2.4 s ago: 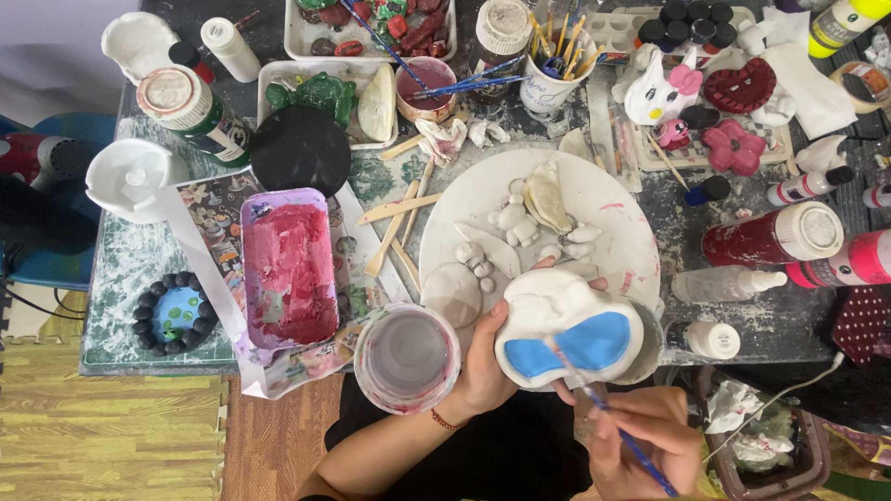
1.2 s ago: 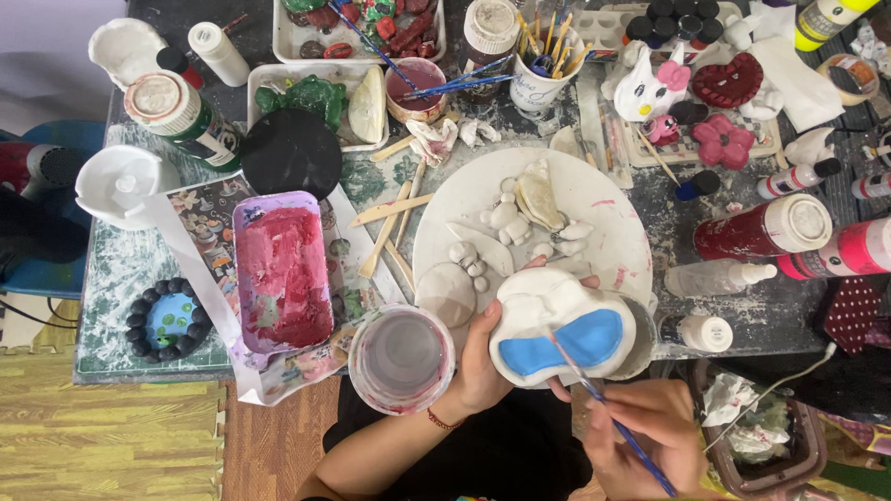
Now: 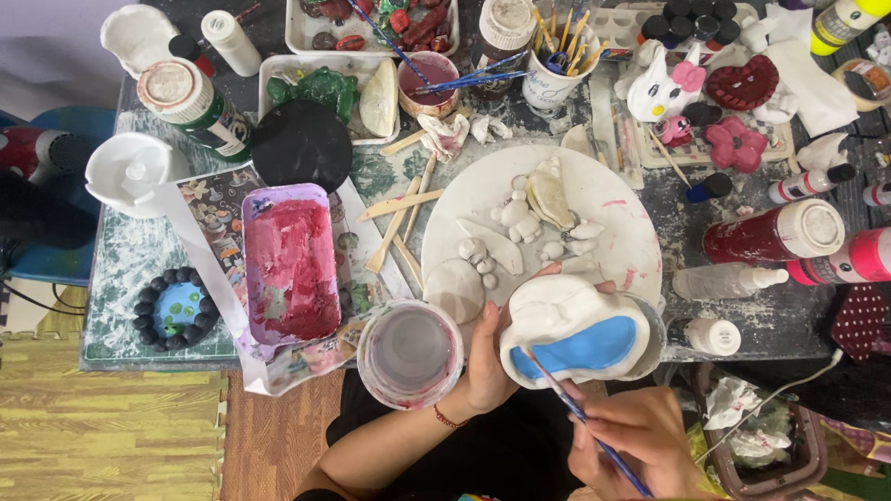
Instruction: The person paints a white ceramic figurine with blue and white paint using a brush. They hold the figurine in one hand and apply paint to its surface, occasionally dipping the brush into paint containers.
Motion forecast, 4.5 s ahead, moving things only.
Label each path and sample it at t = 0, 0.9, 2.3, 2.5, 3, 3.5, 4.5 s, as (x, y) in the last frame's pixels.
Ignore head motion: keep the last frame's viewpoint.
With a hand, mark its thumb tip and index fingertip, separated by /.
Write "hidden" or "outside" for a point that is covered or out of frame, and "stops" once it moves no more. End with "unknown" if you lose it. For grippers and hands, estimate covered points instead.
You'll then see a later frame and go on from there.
white and blue ceramic figurine: (572, 333) (571, 333) (572, 331) (572, 330) (567, 328) (604, 360) (576, 373)
blue-handled paintbrush: (585, 422) (583, 417) (604, 417) (690, 438) (641, 401) (666, 405) (688, 417)
left hand: (485, 292)/(563, 259) (490, 293)/(562, 259) (495, 293)/(565, 257) (486, 293)/(558, 254) (458, 297)/(541, 246) (523, 372)/(580, 284) (583, 419)/(532, 336)
right hand: (577, 422)/(600, 420) (574, 419)/(597, 416) (589, 420)/(618, 416) (662, 427)/(689, 407) (507, 397)/(622, 390) (558, 424)/(670, 382) (644, 465)/(676, 385)

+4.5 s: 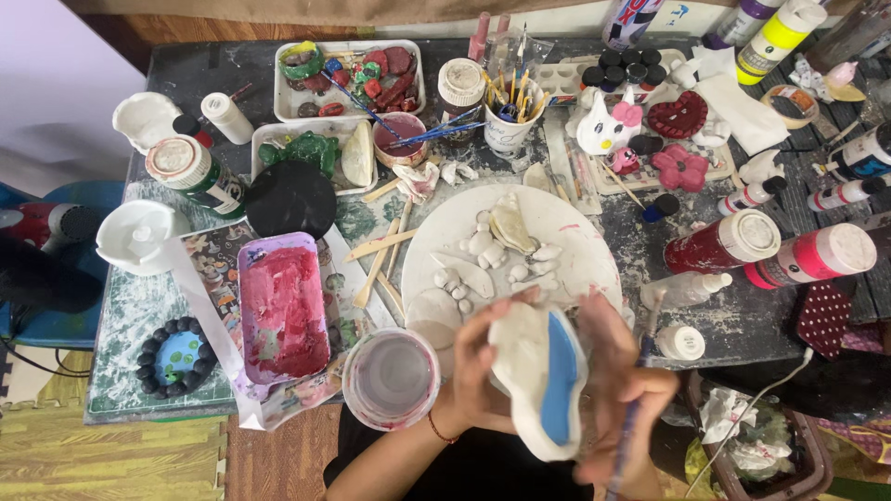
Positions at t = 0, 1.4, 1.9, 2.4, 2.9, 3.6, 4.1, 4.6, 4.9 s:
white and blue ceramic figurine: (539, 377) (516, 323) (533, 342) (542, 342) (545, 339) stops
blue-handled paintbrush: (633, 404) (517, 437) (681, 425) (664, 442) (661, 456) (642, 462) (635, 463) (650, 467) (657, 467)
left hand: (559, 427)/(493, 345) (557, 381)/(461, 274) (576, 383)/(507, 339) (574, 373)/(532, 345) (569, 371)/(541, 348) (567, 366)/(547, 347) (574, 365)/(547, 343) (575, 366)/(540, 337) (575, 365)/(541, 338)
right hand: (598, 450)/(624, 377) (555, 475)/(565, 456) (697, 434)/(701, 429) (676, 442)/(705, 435) (684, 468)/(697, 452) (660, 467)/(653, 461) (647, 457)/(634, 460) (667, 473)/(657, 461) (678, 456)/(664, 459)

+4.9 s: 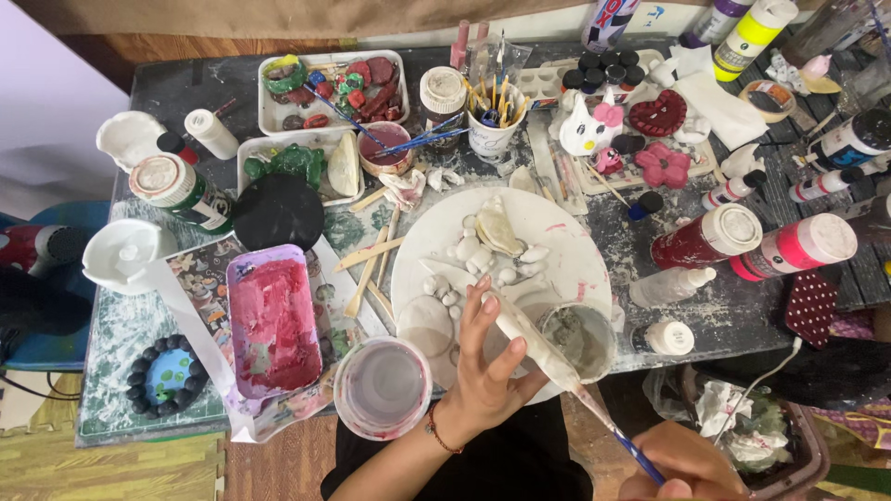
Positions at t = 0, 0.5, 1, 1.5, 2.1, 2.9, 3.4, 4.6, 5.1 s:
blue-handled paintbrush: (646, 465) (635, 462) (639, 446) (647, 446) (655, 440) (654, 437) (646, 434) (737, 406) (700, 426)
left hand: (562, 366)/(523, 340) (560, 363)/(522, 339) (568, 367)/(486, 355) (550, 358)/(483, 351) (550, 354)/(488, 345) (551, 357)/(487, 339) (551, 357)/(488, 336) (548, 357)/(495, 334) (548, 355)/(495, 331)
right hand: (665, 453)/(652, 456) (657, 473)/(656, 460) (662, 462)/(678, 454) (667, 460)/(667, 453) (663, 440)/(684, 438) (643, 428)/(674, 423) (642, 427)/(641, 428) (682, 372)/(717, 366) (649, 391)/(669, 409)

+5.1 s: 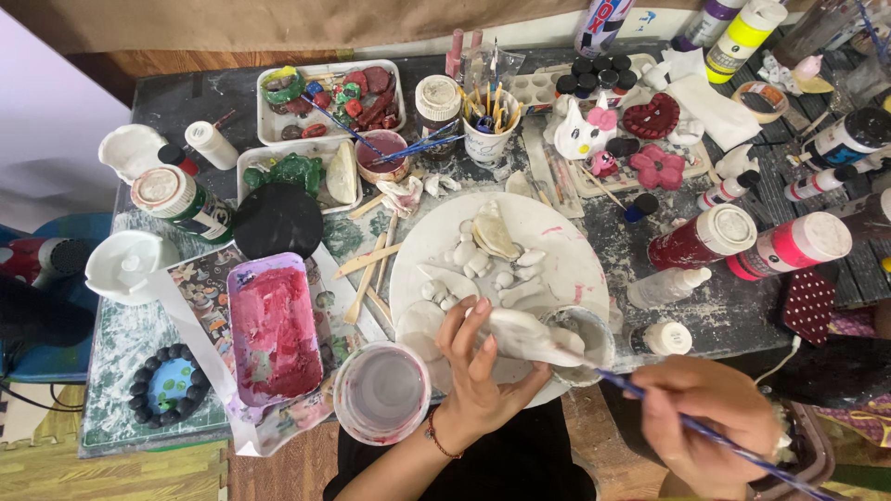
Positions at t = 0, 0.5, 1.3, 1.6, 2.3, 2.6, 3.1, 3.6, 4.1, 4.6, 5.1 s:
white and blue ceramic figurine: (530, 338) (530, 339) (530, 330) (531, 331) (542, 360) (523, 353) (514, 327) (502, 311) (505, 323) (524, 349) (525, 351)
blue-handled paintbrush: (696, 426) (735, 380) (637, 359) (640, 367) (681, 372) (656, 378) (679, 342) (475, 391) (617, 389) (639, 399) (632, 397)
left hand: (545, 359)/(491, 335) (545, 358)/(494, 336) (550, 363)/(473, 325) (548, 365)/(463, 318) (555, 434)/(460, 305) (491, 419)/(487, 290) (450, 307)/(513, 278) (435, 304)/(500, 278) (442, 319)/(489, 275) (467, 345)/(518, 292) (469, 350)/(515, 293)
right hand: (645, 392)/(666, 410) (684, 348)/(708, 351) (564, 361)/(616, 355) (567, 357)/(620, 363) (615, 359)/(654, 362) (586, 351)/(628, 358) (728, 424)/(675, 367) (452, 401)/(467, 385) (610, 386)/(624, 368) (660, 392)/(661, 388) (649, 394)/(656, 389)

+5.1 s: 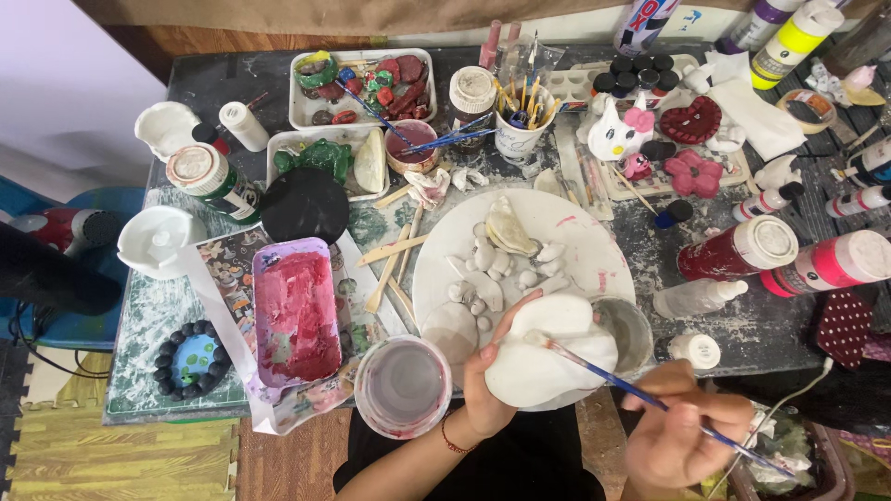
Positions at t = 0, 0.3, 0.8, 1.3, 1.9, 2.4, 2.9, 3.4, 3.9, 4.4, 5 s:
blue-handled paintbrush: (660, 405) (663, 401) (665, 405) (688, 406) (688, 381) (693, 391) (677, 399) (675, 388) (694, 372) (685, 381) (711, 377)
right hand: (679, 404)/(686, 400) (677, 394)/(681, 393) (690, 406)/(690, 399) (708, 398)/(704, 398) (714, 381)/(709, 375) (737, 392)/(718, 391) (691, 408)/(697, 392) (701, 386)/(694, 383) (728, 367)/(716, 378) (715, 383)/(712, 377) (744, 371)/(721, 380)

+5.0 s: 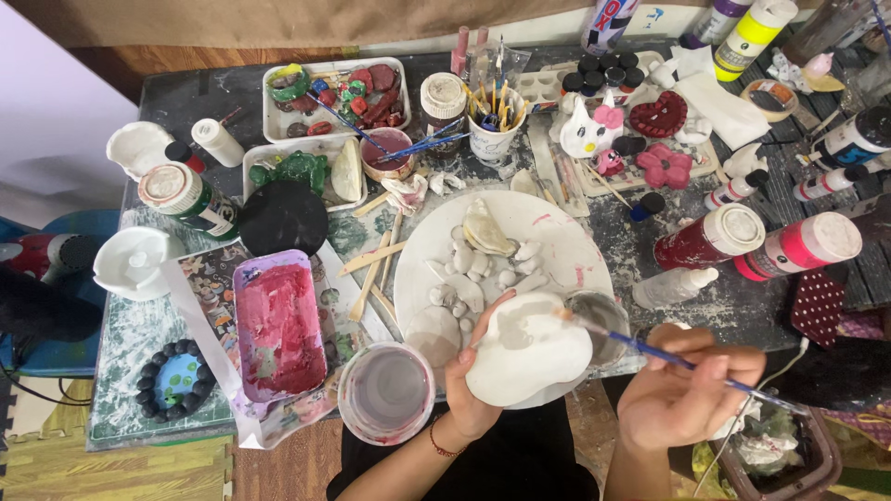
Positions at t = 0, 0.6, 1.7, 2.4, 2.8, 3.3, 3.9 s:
blue-handled paintbrush: (681, 362) (685, 368) (667, 383) (665, 362) (675, 358) (669, 364) (666, 366)
right hand: (711, 355)/(692, 364) (716, 359)/(699, 366) (691, 376)/(684, 375) (693, 354)/(683, 361) (707, 346)/(692, 363) (693, 357)/(690, 361) (691, 358)/(681, 366)

